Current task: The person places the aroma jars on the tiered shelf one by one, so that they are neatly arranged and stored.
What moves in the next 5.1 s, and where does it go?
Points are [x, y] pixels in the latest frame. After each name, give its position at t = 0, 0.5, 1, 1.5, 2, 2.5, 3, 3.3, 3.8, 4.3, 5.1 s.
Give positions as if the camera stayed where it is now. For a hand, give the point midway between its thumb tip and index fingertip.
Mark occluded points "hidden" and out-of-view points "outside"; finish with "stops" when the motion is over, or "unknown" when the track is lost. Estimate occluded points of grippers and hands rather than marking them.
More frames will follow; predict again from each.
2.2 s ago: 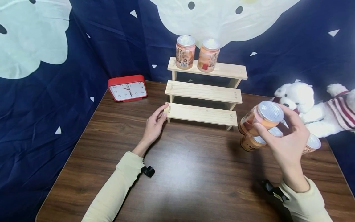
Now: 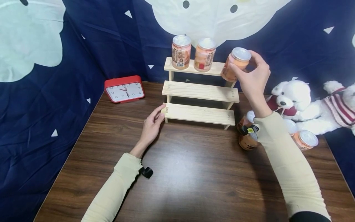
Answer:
orange aroma jar with silver lid: [236, 64] [233, 60] stops
right hand: [232, 55] [229, 51] [228, 49] [229, 50] [236, 52] [241, 61] [246, 81] [249, 90] [255, 107] [265, 123] [260, 130]

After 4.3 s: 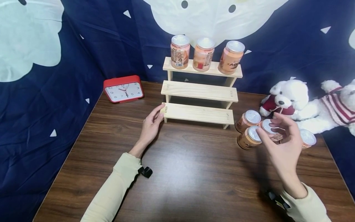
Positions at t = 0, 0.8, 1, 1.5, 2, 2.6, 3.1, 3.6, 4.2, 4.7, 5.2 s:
orange aroma jar with silver lid: [250, 138] [250, 138] [250, 138] [250, 138] [250, 138] [249, 141] [248, 141] [248, 142] [249, 140] [242, 132] [237, 122]
right hand: [263, 122] [259, 130] [257, 132] [254, 135] [253, 136] [250, 139] [249, 139] [248, 140] [250, 136] [245, 127] [238, 116]

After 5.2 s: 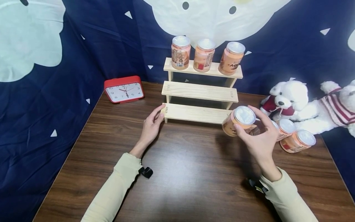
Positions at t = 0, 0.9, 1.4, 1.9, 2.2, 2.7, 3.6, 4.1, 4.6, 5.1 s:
orange aroma jar with silver lid: [239, 121] [223, 105] [216, 96] [208, 91] [202, 88] [195, 85] [186, 84] [182, 81] stops
right hand: [239, 116] [222, 98] [213, 87] [205, 81] [198, 78] [192, 76] [181, 75] [178, 74] stops

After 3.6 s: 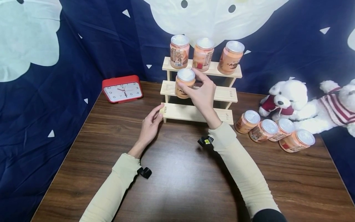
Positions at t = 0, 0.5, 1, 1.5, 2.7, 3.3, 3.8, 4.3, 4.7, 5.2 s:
orange aroma jar with silver lid: [185, 83] [181, 81] [180, 80] stops
right hand: [180, 75] [177, 74] [175, 73] [176, 74] [179, 75] [195, 80] [216, 84] [238, 90] [251, 99] [263, 110]

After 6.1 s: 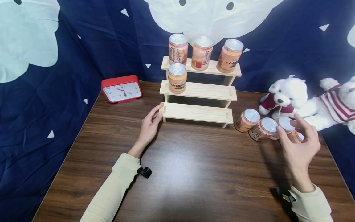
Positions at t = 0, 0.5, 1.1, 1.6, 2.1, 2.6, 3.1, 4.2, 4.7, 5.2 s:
orange aroma jar with silver lid: [297, 137] [297, 137] [297, 137] [297, 137] [296, 139] [296, 139] [302, 139] [306, 136] [289, 130] [271, 121]
right hand: [285, 121] [299, 122] [306, 126] [297, 128] [297, 132] [298, 132] [307, 132] [312, 128] [299, 122] [278, 112]

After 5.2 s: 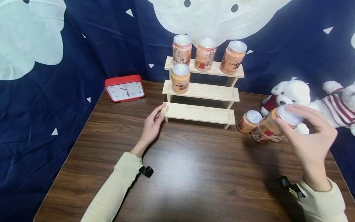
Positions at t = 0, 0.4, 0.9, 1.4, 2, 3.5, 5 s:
orange aroma jar with silver lid: [280, 121] [264, 113] [251, 110] [242, 105] [229, 98] [212, 87] [204, 82]
right hand: [281, 113] [263, 106] [249, 102] [239, 97] [224, 90] [204, 78] [198, 73]

